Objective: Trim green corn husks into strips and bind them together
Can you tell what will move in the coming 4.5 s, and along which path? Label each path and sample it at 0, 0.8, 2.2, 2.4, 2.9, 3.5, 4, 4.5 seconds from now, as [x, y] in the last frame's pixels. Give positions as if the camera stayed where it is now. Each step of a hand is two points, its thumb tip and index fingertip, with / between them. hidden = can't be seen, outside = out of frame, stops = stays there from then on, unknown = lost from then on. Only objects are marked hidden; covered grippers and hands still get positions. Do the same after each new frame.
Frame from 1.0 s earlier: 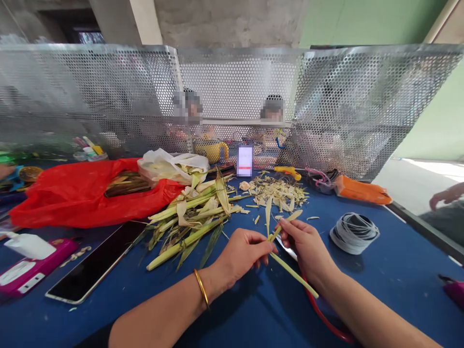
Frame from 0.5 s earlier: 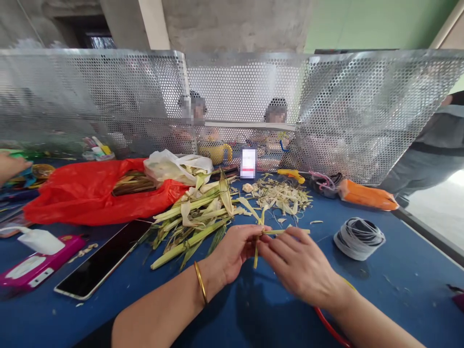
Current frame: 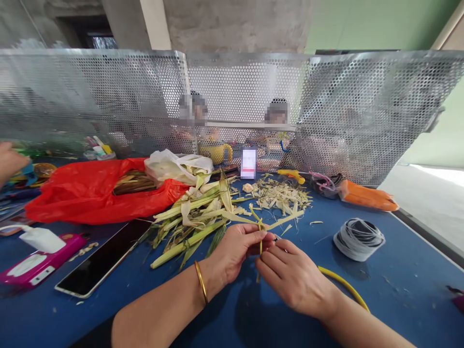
crossed green corn husk strips: [261, 235] [259, 231] [271, 257] [274, 260] [263, 234] [261, 234] [264, 234] [264, 237]
left hand: [275, 235]/[272, 237] [268, 223]/[269, 232] [281, 257]/[283, 273] [283, 270]/[284, 286] [265, 220]/[274, 241] [262, 226]/[268, 236] [270, 239]/[272, 232] [268, 240]/[270, 232]
right hand: [261, 268]/[261, 271] [276, 232]/[275, 231] [272, 238]/[271, 239] [268, 240]/[274, 251] [289, 216]/[287, 224] [280, 234]/[281, 244] [268, 262]/[263, 265] [265, 267]/[262, 267]

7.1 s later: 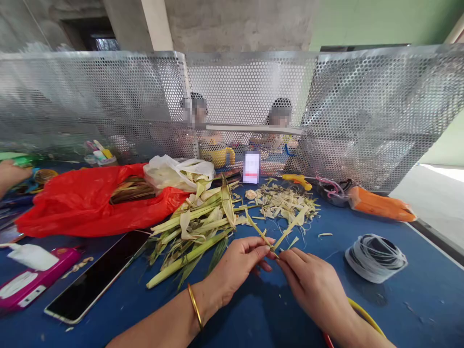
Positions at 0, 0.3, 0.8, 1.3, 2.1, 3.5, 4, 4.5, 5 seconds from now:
crossed green corn husk strips: [272, 250] [268, 256] [275, 261] [278, 279] [269, 257] [272, 260] [270, 257] [275, 263] [270, 257]
left hand: [275, 247]/[278, 243] [274, 249]/[271, 255] [281, 257]/[279, 260] [285, 273]/[282, 283] [271, 258]/[276, 256] [278, 262]/[276, 254] [274, 263]/[267, 254] [280, 276]/[279, 273] [280, 260]/[269, 260]
right hand: [281, 260]/[283, 273] [277, 265]/[278, 275] [281, 260]/[276, 268] [286, 259]/[281, 249] [283, 269]/[273, 273] [277, 254]/[280, 265] [278, 274]/[265, 275] [279, 260]/[285, 272] [279, 258]/[276, 257]

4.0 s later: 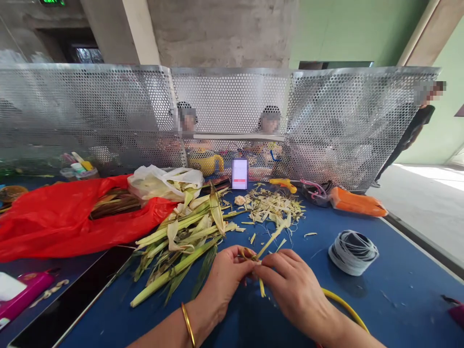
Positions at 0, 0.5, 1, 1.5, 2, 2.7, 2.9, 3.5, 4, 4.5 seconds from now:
crossed green corn husk strips: [257, 259] [262, 265] [257, 259] [254, 258] [258, 261] [264, 266] [265, 269] [273, 282] [261, 266] [259, 263]
left hand: [261, 265]/[255, 257] [267, 277]/[266, 274] [266, 261]/[257, 263] [261, 256]/[256, 255] [262, 258]/[253, 258] [265, 271]/[270, 276] [264, 273]/[273, 275] [270, 291]/[275, 311] [271, 272]/[266, 285] [269, 267]/[262, 276]
right hand: [265, 275]/[252, 278] [266, 262]/[272, 273] [265, 260]/[262, 259] [265, 264]/[266, 273] [277, 246]/[273, 252] [266, 261]/[270, 276] [265, 261]/[263, 258] [278, 241]/[279, 252] [272, 241]/[274, 246] [277, 250]/[272, 241]

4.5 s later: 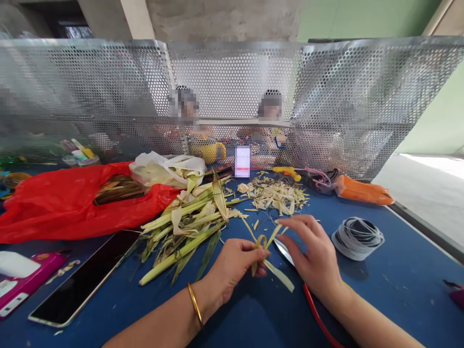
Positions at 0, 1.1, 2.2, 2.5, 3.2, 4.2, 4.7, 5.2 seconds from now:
crossed green corn husk strips: [263, 247] [259, 242] [273, 275] [276, 282] [258, 244] [257, 240] [258, 241] [262, 246]
left hand: [274, 251]/[266, 260] [266, 238]/[263, 243] [286, 266]/[287, 288] [288, 285]/[286, 300] [267, 239]/[270, 246] [264, 246]/[267, 238] [265, 236]/[264, 244] [267, 241]/[273, 250]
right hand: [282, 236]/[277, 227] [270, 249]/[270, 240] [265, 252]/[270, 263] [269, 245]/[277, 260] [283, 242]/[272, 237] [271, 247]/[269, 248] [272, 246]/[275, 268] [264, 250]/[263, 261]

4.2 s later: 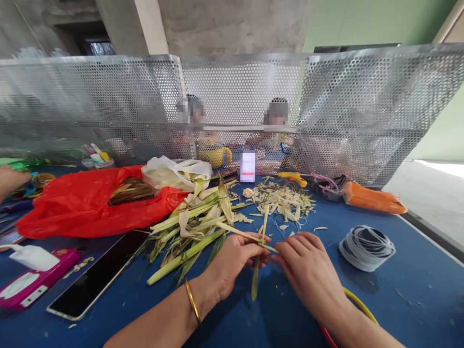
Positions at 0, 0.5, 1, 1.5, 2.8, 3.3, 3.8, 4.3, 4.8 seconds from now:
crossed green corn husk strips: [261, 245] [262, 246] [266, 251] [268, 256] [272, 264] [264, 252] [265, 248] [262, 247] [274, 275]
left hand: [268, 251]/[271, 244] [270, 241]/[268, 249] [271, 246]/[277, 256] [275, 250]/[273, 260] [280, 258]/[280, 275] [273, 247]/[270, 258] [276, 255]/[278, 254] [268, 242]/[273, 247] [281, 288]/[280, 309]
right hand: [275, 253]/[273, 254] [276, 251]/[279, 274] [268, 255]/[267, 267] [268, 256]/[274, 273] [276, 244]/[277, 254] [273, 260]/[285, 278] [267, 277]/[260, 278] [276, 249]/[273, 244] [270, 258]/[267, 252]

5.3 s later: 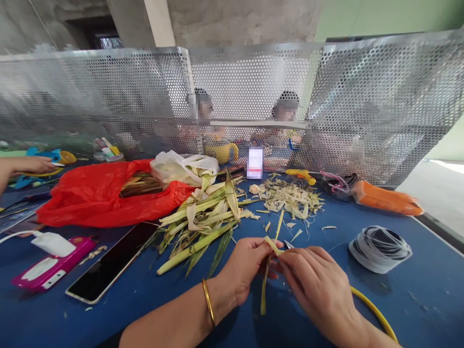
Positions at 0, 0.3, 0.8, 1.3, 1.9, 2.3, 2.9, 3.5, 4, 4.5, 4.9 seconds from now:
crossed green corn husk strips: [273, 247] [273, 244] [273, 245] [272, 244] [266, 242] [282, 256] [274, 243] [279, 250] [280, 248] [280, 250] [283, 265]
left hand: [279, 242]/[285, 247] [281, 242]/[284, 239] [285, 248]/[284, 241] [281, 240]/[277, 236] [274, 239]/[265, 236] [289, 257]/[289, 262] [276, 242]/[276, 240] [280, 250]/[279, 247] [279, 249]/[278, 247] [281, 250]/[280, 248] [283, 264]/[288, 270]
right hand: [286, 263]/[280, 266] [287, 256]/[277, 253] [283, 263]/[274, 268] [282, 245]/[279, 238] [285, 271]/[265, 265] [290, 244]/[291, 257] [288, 251]/[282, 249] [287, 242]/[288, 250] [285, 249]/[284, 256] [280, 250]/[281, 246] [279, 251]/[278, 250]

